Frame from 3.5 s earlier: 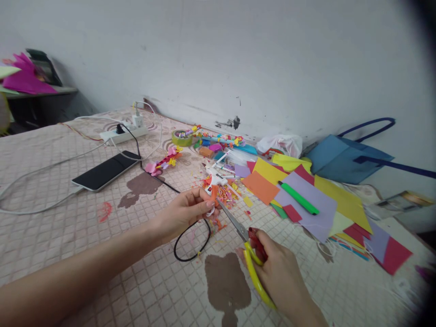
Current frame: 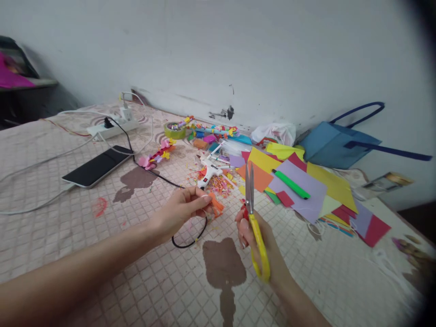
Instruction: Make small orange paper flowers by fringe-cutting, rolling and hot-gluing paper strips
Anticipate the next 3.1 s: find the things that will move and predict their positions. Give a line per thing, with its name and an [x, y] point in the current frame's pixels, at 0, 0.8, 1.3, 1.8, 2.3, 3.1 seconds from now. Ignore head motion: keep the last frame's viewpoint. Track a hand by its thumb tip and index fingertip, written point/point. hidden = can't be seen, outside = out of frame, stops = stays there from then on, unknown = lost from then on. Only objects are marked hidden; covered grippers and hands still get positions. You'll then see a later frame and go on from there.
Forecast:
yellow and red handled scissors: [252, 219] [234, 224] stops
small orange paper strip: [215, 203] [213, 196] stops
right hand: [239, 217]/[239, 225] [222, 231]/[232, 231] [224, 231]/[232, 229] [224, 229]/[234, 228] [224, 230]/[232, 225] [228, 230]/[236, 229]

